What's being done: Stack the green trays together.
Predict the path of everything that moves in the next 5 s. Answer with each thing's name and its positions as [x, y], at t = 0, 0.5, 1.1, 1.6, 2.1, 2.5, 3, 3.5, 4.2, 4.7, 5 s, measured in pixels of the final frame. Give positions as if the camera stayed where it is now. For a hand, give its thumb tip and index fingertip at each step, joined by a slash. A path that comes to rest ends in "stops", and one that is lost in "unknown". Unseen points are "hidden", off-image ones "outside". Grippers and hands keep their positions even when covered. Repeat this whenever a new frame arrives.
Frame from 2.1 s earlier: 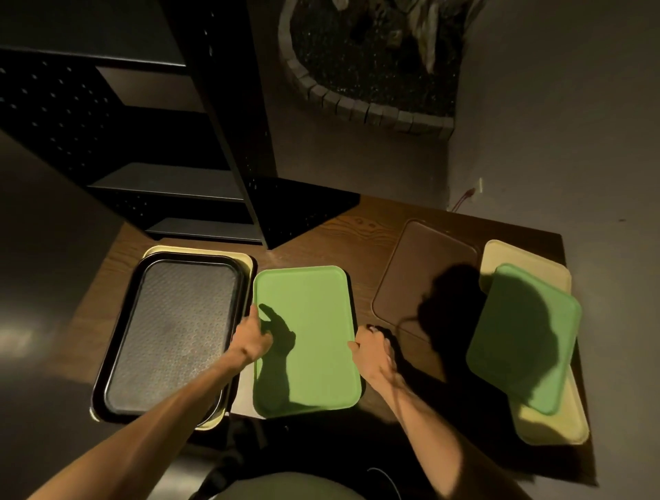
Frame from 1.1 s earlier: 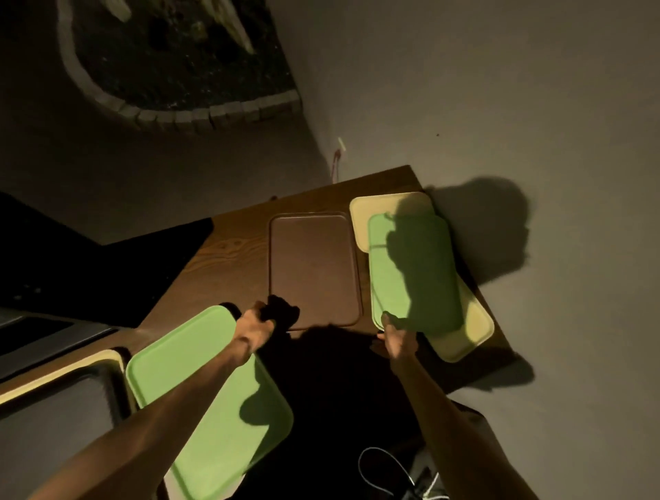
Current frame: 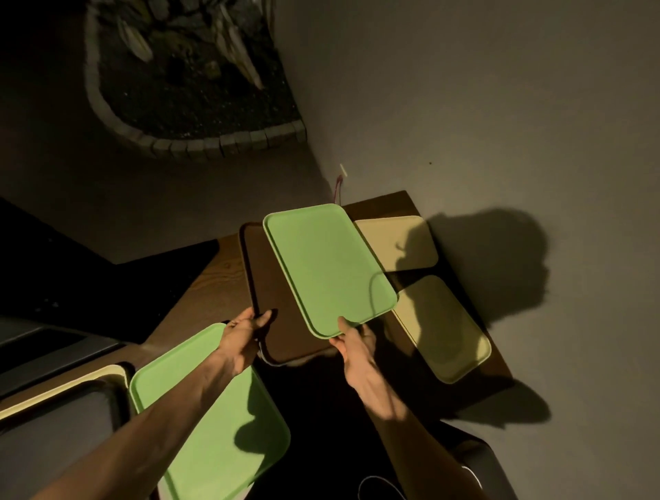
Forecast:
green tray: [330, 268] [258, 291] [197, 342] [188, 409] [196, 420] [200, 418] [203, 416] [117, 473] outside outside outside
brown tray: [278, 299] [210, 298] [238, 397] [247, 471] hidden hidden hidden hidden hidden hidden hidden
left hand: [273, 318]/[274, 307] [242, 327]/[230, 320] [170, 395]/[178, 369] [159, 445]/[165, 462] [148, 473]/[150, 481] [159, 460]/[161, 464] [160, 429]/[162, 439] [67, 485]/[70, 499] outside outside outside
right hand: [337, 323]/[351, 322] [276, 343]/[285, 351] [268, 324]/[299, 334] [241, 360]/[239, 358] [255, 382]/[255, 377] [250, 381]/[256, 359] [251, 374]/[270, 370] [153, 446]/[214, 403] outside/[98, 476] outside/[113, 469] outside/[111, 469]

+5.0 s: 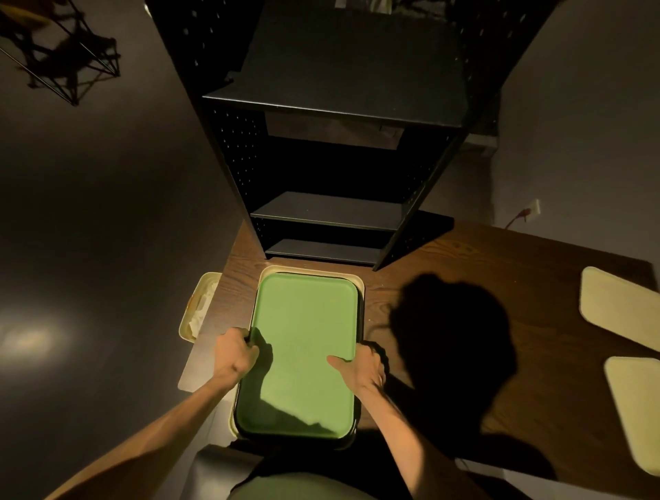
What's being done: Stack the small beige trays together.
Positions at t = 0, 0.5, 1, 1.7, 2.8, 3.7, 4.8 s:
small beige tray: [623, 307] [623, 307] [623, 307] [623, 307] [611, 311] [581, 279] hidden
small beige tray: [635, 412] [635, 412] [635, 412] [635, 412] outside [610, 322] [458, 337]
left hand: [247, 351]/[254, 348] [321, 313]/[317, 289] [476, 312]/[476, 296] [588, 353]/[590, 351] [588, 311]/[586, 306] [599, 305]/[594, 301] [446, 315]/[443, 304]
right hand: [326, 357]/[348, 354] [378, 324]/[393, 321] [533, 339]/[533, 338] [640, 409]/[632, 413] outside [617, 357]/[606, 324] [509, 302]/[495, 289]

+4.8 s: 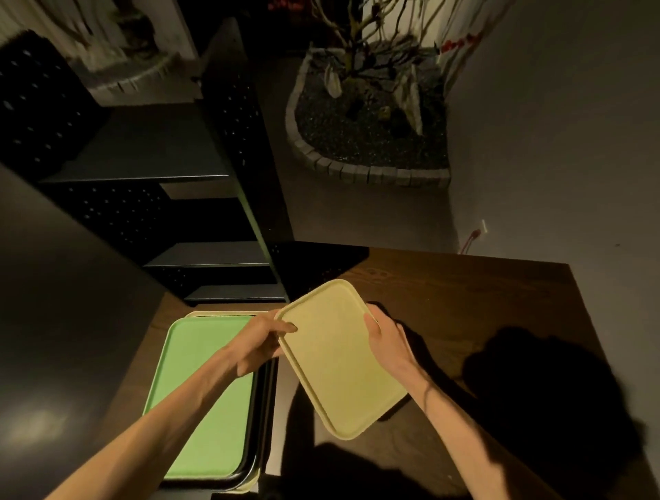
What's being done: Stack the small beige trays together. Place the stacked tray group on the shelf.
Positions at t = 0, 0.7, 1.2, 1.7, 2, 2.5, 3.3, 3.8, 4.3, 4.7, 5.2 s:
green tray: [202, 396] [202, 396] [202, 396] [202, 396] [202, 396] [202, 395] [196, 394] [193, 388] [160, 386] [122, 360] [74, 288]
small beige tray: [342, 357] [220, 393] [199, 393] [200, 395] [201, 396] [201, 397] [193, 398] [193, 387] [169, 380] [140, 345] [101, 267]
left hand: [297, 333]/[303, 325] [173, 369]/[177, 366] [162, 366]/[168, 363] [161, 373]/[163, 372] [162, 373]/[163, 370] [169, 382]/[161, 390] [162, 374]/[163, 400] [154, 370]/[158, 384] [116, 374]/[136, 378] [40, 352]/[90, 344] outside/[19, 267]
right hand: [368, 316]/[365, 305] [253, 379]/[259, 372] [230, 395]/[229, 396] [229, 389]/[239, 385] [234, 396]/[241, 395] [211, 386]/[248, 389] [201, 371]/[255, 374] [207, 364]/[233, 356] [172, 370]/[193, 363] [113, 339]/[168, 320] [67, 262]/[122, 247]

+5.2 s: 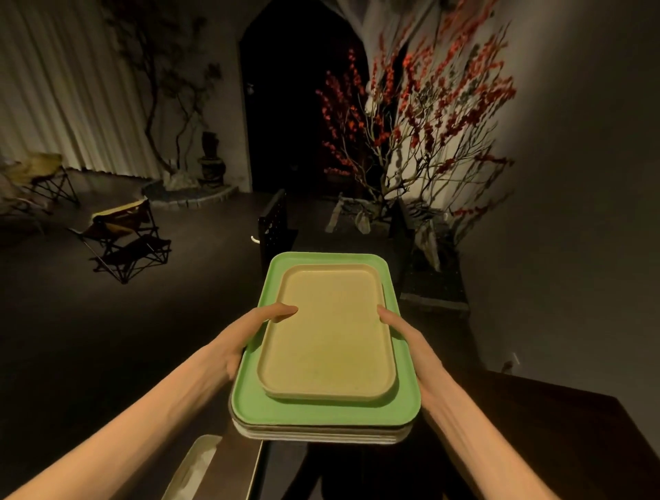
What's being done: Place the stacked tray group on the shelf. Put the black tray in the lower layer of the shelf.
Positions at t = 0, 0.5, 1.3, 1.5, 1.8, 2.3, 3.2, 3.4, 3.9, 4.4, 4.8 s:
green tray stacked on white trays: [322, 436] [327, 363] [340, 298] [339, 298] [333, 282] [331, 287] stops
green tray: [327, 340] [332, 295] [342, 252] [341, 251] [334, 239] [333, 242] [330, 267] stops
brown tray: [322, 428] [327, 353] [340, 290] [339, 291] [333, 273] [331, 279] stops
small beige tray: hidden [329, 332] [341, 276] [339, 276] [333, 263] stops
small beige tray: [327, 331] [333, 286] [342, 246] [340, 246] [334, 235] stops
black tray: [315, 474] [315, 474] [315, 474] [315, 474] [315, 474] [315, 474] [315, 474] [307, 449] stops
left hand: [298, 314]/[301, 321] [292, 282]/[307, 294] [304, 256]/[317, 272] [308, 286]/[312, 288] [305, 266]/[304, 276] [299, 271]/[302, 279] [268, 458]/[271, 450] [260, 489]/[256, 477] outside/[256, 496] [258, 483]/[256, 490] [254, 482]/[253, 491]
right hand: [374, 318]/[361, 317] [372, 277]/[360, 281] [382, 281]/[370, 280] [379, 279]/[370, 278] [368, 264]/[359, 266] [367, 269]/[360, 273] [343, 468]/[353, 459] [351, 498]/[365, 485] outside/[361, 498] [338, 493]/[358, 494] [336, 498]/[352, 499]

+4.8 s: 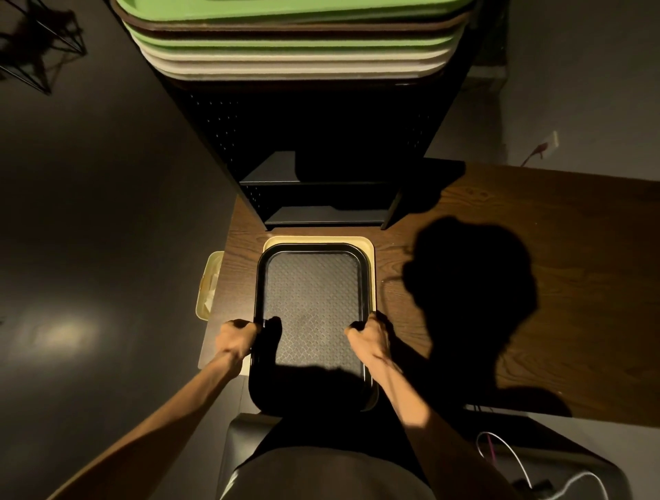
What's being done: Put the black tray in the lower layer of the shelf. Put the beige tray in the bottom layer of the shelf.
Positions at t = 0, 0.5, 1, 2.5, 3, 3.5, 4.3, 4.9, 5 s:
black tray: [312, 327] [306, 327] [286, 363] [296, 216] [312, 194] stops
large beige tray: [319, 239] [319, 239] [319, 239] [319, 239] [319, 239] [319, 239] [315, 325] [314, 331] [315, 323]
left hand: [258, 329]/[261, 334] [271, 326]/[266, 334] [261, 304]/[270, 313] [258, 253]/[255, 254] [260, 219]/[266, 222] [259, 207]/[265, 212] [263, 344]/[252, 330] [259, 367]/[259, 358] [259, 361]/[259, 348]
right hand: [349, 331]/[365, 326] [345, 307]/[361, 316] [357, 286]/[354, 287] [364, 242]/[352, 247] [358, 215]/[364, 213] [353, 213]/[369, 206] [363, 343]/[385, 328] [372, 353]/[370, 348] [371, 345]/[368, 344]

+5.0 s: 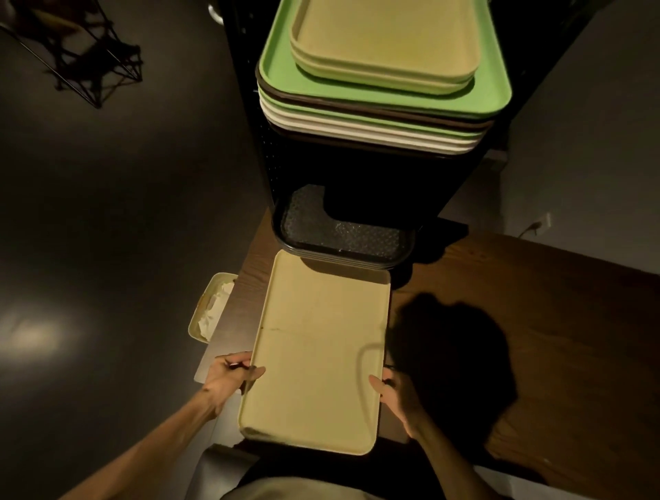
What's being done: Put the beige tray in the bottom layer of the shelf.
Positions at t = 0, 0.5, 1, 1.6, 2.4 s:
large beige tray: [319, 350] [330, 323] [333, 306] [332, 288] [330, 285]
left hand: [262, 378]/[265, 364] [282, 340]/[281, 314] [279, 308]/[277, 311] [288, 300]/[288, 298] [285, 291]/[290, 296]
right hand: [370, 380]/[366, 379] [383, 323]/[377, 335] [372, 352]/[368, 345] [371, 308]/[375, 298] [370, 309]/[369, 311]

